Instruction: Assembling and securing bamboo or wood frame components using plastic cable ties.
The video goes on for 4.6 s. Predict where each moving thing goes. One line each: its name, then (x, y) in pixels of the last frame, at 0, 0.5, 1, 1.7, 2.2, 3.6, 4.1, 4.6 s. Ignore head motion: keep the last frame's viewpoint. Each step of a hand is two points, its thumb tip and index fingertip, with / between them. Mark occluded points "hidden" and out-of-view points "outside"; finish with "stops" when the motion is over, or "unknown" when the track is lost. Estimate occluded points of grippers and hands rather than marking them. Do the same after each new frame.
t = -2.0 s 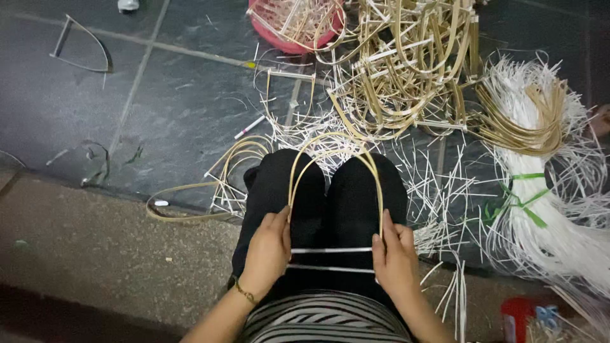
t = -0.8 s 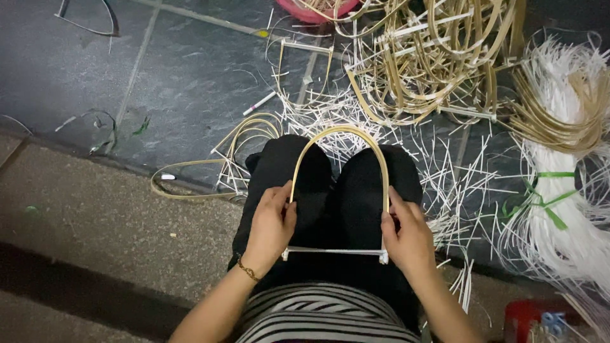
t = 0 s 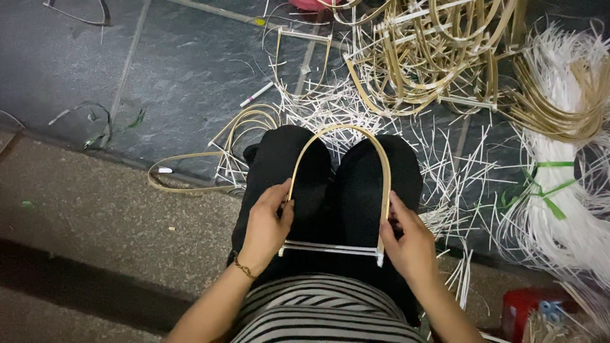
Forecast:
pair of arched bamboo frames with white crossbars: (337, 190) (338, 189) (339, 184) (336, 181) (337, 181) (345, 179) (310, 179) (285, 159)
left hand: (291, 203)/(290, 181) (292, 203)/(292, 181) (290, 200)/(292, 178) (283, 198)/(282, 179) (287, 196)/(285, 183) (338, 172)/(332, 182) (283, 172)/(282, 173) (255, 153)/(249, 154)
right hand: (383, 223)/(393, 192) (382, 220)/(391, 192) (383, 216)/(392, 186) (384, 221)/(387, 200) (384, 217)/(385, 199) (473, 209)/(490, 195) (492, 295)/(486, 296) (482, 329)/outside

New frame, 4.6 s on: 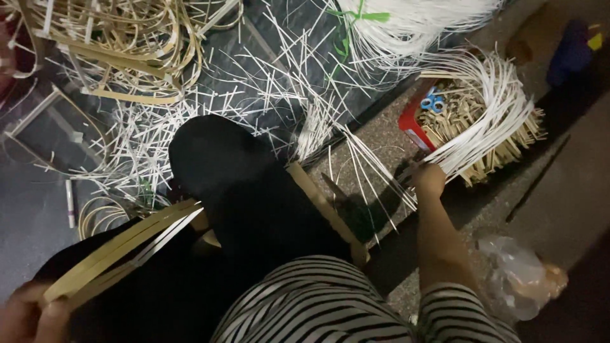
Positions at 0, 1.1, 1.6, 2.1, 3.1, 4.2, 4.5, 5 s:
pair of arched bamboo frames with white crossbars: (105, 262) (108, 285) (96, 317) (97, 321) (108, 328) (118, 315) (105, 330) (122, 323)
white plastic tie strip: hidden (277, 141) (184, 256) (181, 335) (54, 226) (108, 326) outside (90, 292)
left hand: (55, 304)/(58, 305) (94, 309)/(88, 298) (94, 336)/(85, 317) (105, 335)/(89, 330) (119, 339)/(97, 324) (119, 333)/(127, 313) outside/(99, 319) (137, 337)/(114, 316)
right hand: (410, 163)/(421, 171) (271, 149)/(263, 143) (188, 266)/(189, 264) (152, 312)/(146, 327) (94, 283)/(130, 272) outside outside (86, 284)/(107, 277)

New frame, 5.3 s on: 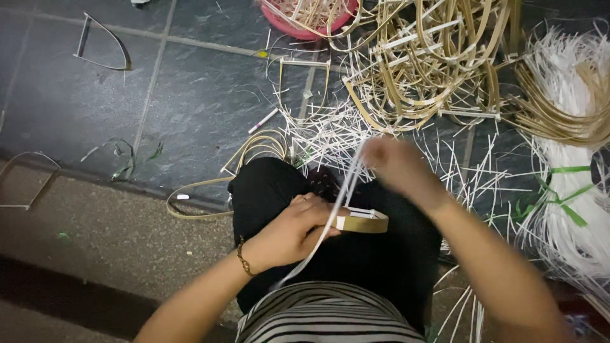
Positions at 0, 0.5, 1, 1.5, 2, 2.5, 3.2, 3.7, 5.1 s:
white plastic tie strip: (351, 176) (337, 246) (364, 248) (379, 164) (357, 263) (367, 187) (380, 219) (339, 219) (336, 226)
left hand: (336, 234)/(347, 214) (340, 227)/(343, 210) (339, 238)/(351, 224) (342, 235)/(354, 218) (341, 227)/(344, 212) (341, 237)/(354, 220) (343, 241)/(355, 226) (344, 226)/(352, 209) (336, 221)/(342, 207)
right hand: (368, 148)/(367, 161) (344, 254)/(340, 252) (355, 237)/(357, 229) (393, 139)/(386, 138) (346, 259)/(345, 252) (377, 157)/(372, 160) (359, 216)/(363, 211) (376, 194)/(382, 191) (337, 253)/(328, 249)

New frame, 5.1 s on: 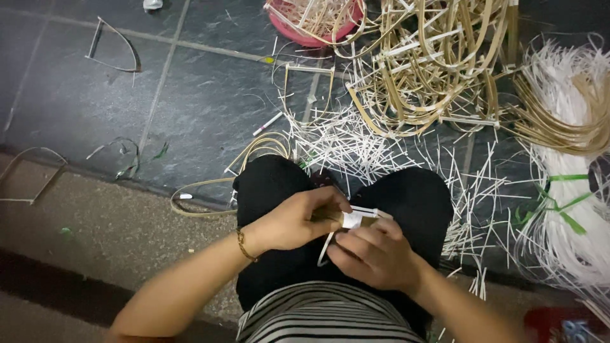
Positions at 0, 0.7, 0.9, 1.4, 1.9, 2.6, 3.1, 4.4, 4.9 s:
pair of arched bamboo frames with white crossbars: (348, 218) (353, 220) (350, 220) (342, 219) (344, 215) (336, 217) (335, 221) (349, 211) (348, 197)
white plastic tie strip: (338, 231) (379, 210) (381, 187) (349, 236) (382, 200) (357, 201) (350, 205) (349, 224) (381, 216)
left hand: (339, 225)/(345, 212) (342, 234)/(348, 217) (351, 236)/(355, 211) (342, 229)/(347, 213) (352, 238)/(351, 211) (353, 235)/(335, 207) (348, 234)/(330, 208) (339, 213)/(339, 191) (341, 207)/(348, 192)
right hand: (339, 257)/(330, 252) (382, 208)/(382, 208) (371, 200)/(368, 202) (354, 248)/(349, 245) (403, 177)/(401, 180) (347, 212)/(343, 199) (339, 209)/(340, 201) (340, 249)/(340, 246) (361, 219)/(356, 202)

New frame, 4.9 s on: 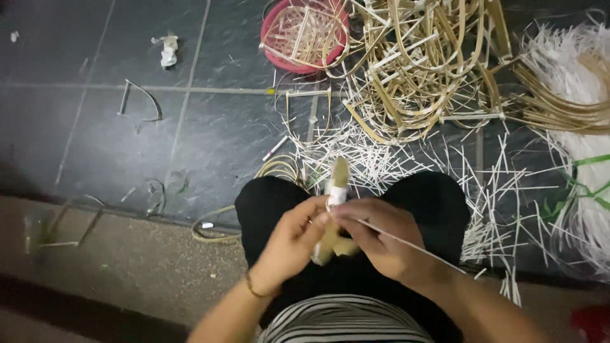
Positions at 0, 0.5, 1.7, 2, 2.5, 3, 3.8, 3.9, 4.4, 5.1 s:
pair of arched bamboo frames with white crossbars: (333, 208) (343, 246) (393, 210) (387, 206) (396, 219) (407, 216) (363, 166) (347, 157) (352, 161) (386, 190)
white plastic tie strip: (362, 221) (367, 211) (327, 209) (330, 194) (336, 204) (327, 205) (333, 199) (335, 199) (342, 199) (353, 200)
left hand: (329, 218)/(336, 203) (336, 237)/(340, 218) (327, 207)/(330, 210) (324, 194)/(329, 194) (321, 198)/(326, 194) (325, 201)/(330, 197) (331, 200)/(337, 199) (323, 199)/(334, 195) (330, 203)/(335, 200) (334, 195)/(346, 201)
right hand: (343, 226)/(338, 211) (379, 235)/(368, 255) (350, 216)/(354, 218) (381, 197)/(374, 207) (352, 225)/(349, 230) (333, 215)/(329, 206) (349, 200)/(341, 178) (349, 197)/(344, 182) (365, 194)/(362, 187) (348, 204)/(345, 185)

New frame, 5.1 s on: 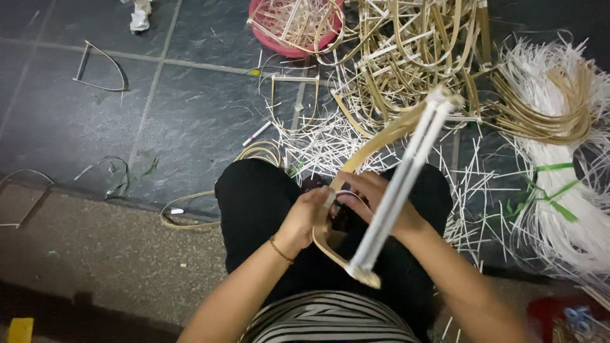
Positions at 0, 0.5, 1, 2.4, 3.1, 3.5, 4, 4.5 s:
pair of arched bamboo frames with white crossbars: (376, 186) (392, 204) (336, 181) (361, 206) (353, 174) (332, 197) (391, 243) (356, 172)
white plastic tie strip: (347, 194) (326, 185) (341, 206) (338, 202) (341, 211) (359, 205) (382, 214) (404, 222)
left hand: (324, 188)/(335, 195) (337, 190)/(344, 199) (328, 196)/(339, 191) (333, 198)/(346, 201) (326, 203)/(348, 210) (335, 210)/(346, 214) (379, 241)/(382, 246) (374, 220)/(379, 229)
right hand: (341, 198)/(339, 178) (337, 179)/(334, 168) (346, 203)/(349, 188) (340, 218)/(340, 210) (357, 211)/(352, 204) (410, 192)/(411, 191) (400, 225)/(404, 221) (413, 334)/(432, 316)

